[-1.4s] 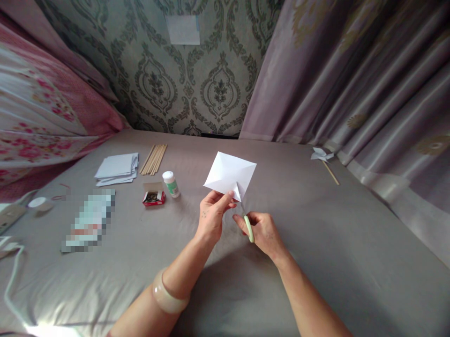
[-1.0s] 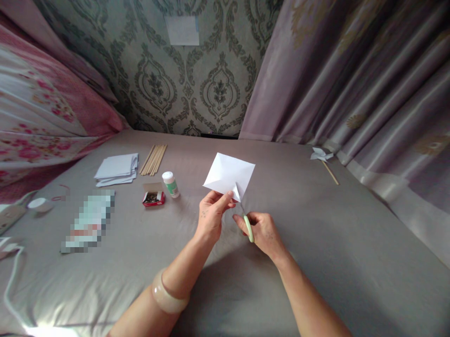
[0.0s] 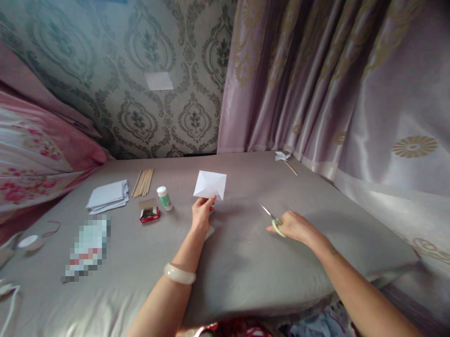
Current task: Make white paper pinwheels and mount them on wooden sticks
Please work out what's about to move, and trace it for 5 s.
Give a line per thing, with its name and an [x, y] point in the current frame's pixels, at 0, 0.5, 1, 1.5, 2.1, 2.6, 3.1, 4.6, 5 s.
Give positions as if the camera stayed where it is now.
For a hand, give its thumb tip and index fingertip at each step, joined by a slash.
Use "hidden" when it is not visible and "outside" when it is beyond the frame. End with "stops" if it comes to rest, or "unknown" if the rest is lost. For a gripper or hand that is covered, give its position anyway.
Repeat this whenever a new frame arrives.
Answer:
white paper square: [210, 185] [229, 205] [230, 207] [225, 206] stops
green-handled scissors: [274, 221] [327, 228] [326, 222] [324, 220] hidden hidden [321, 222] [322, 230] [322, 230]
white and green glue stick: [165, 198] [165, 198] [165, 198] [165, 198] [165, 198] [165, 198] [165, 200] [247, 192] [241, 190]
left hand: [217, 197]/[213, 198] [234, 212]/[231, 212] [233, 223]/[237, 219] [245, 225]/[236, 213] [189, 204]/[189, 207] [187, 211]/[187, 214] [170, 205]/[161, 202] [221, 207]/[219, 201] [235, 223]/[231, 223]
right hand: [269, 229]/[285, 234] [320, 236]/[338, 241] [325, 234]/[338, 233] [321, 230]/[337, 232] unknown

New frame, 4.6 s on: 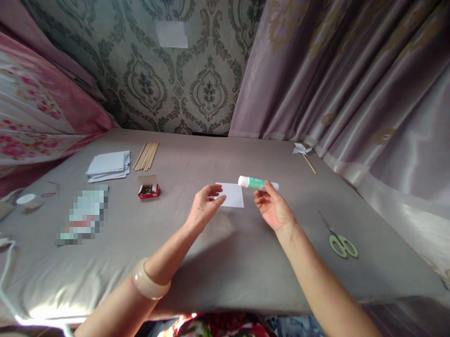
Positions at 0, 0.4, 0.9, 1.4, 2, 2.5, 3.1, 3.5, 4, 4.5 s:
white and green glue stick: [258, 184] [251, 180] [234, 184] stops
left hand: [225, 195]/[224, 188] [237, 215]/[233, 213] [236, 219]/[232, 215] [236, 218]/[230, 208] [234, 219]/[231, 202] [234, 219]/[233, 201] stops
right hand: [265, 181]/[263, 187] [248, 177]/[253, 179] [229, 184]/[235, 185] [227, 184]/[233, 185] [227, 185]/[232, 187] [227, 188]/[228, 187] stops

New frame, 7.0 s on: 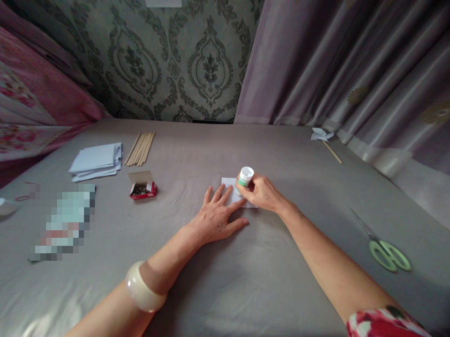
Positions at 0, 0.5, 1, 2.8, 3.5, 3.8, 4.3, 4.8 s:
white and green glue stick: [244, 180] [242, 179] [244, 179] [158, 169] [156, 173] [155, 174] stops
left hand: [248, 222]/[246, 201] [247, 222]/[246, 200] [248, 222]/[246, 201] [164, 176]/[160, 178] unknown
right hand: [237, 186]/[238, 185] [236, 185]/[237, 184] [236, 184]/[237, 183] [240, 217]/[239, 213] [241, 210]/[240, 211] [245, 207]/[241, 210] [243, 207]/[242, 207] [247, 207]/[244, 211]

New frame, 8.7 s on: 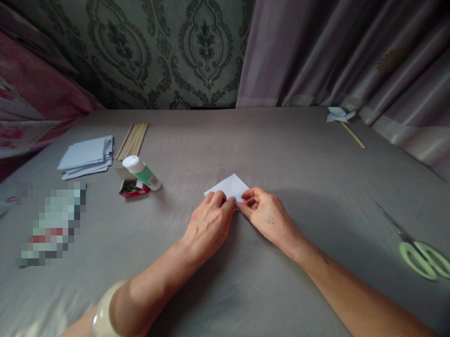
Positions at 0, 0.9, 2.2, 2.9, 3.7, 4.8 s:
white paper square: [231, 190] [231, 193] [237, 190] [237, 186] [235, 197] [235, 199]
left hand: [232, 209]/[233, 210] [236, 215]/[233, 210] [236, 222]/[231, 227] [233, 207]/[234, 206] [229, 219]/[231, 217] [230, 220]/[235, 219]
right hand: [239, 203]/[241, 199] [251, 196]/[240, 195] [252, 188]/[252, 188] [263, 192]/[250, 186] [243, 218]/[244, 221] [248, 221]/[240, 214]

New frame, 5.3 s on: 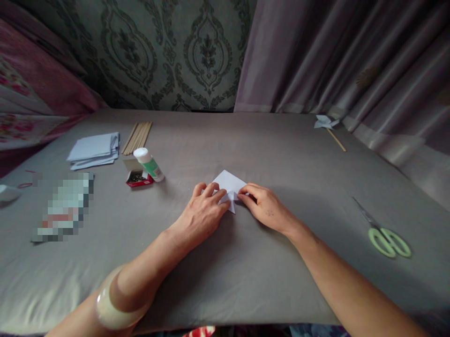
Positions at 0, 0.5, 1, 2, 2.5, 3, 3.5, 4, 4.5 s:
right hand: [239, 196]/[236, 200] [236, 195]/[235, 194] [235, 194]/[236, 192] [235, 193]/[237, 193] [235, 193]/[231, 192] [235, 194]/[229, 193] [234, 194]/[228, 194] [237, 196]/[231, 199] [242, 193]/[231, 193]

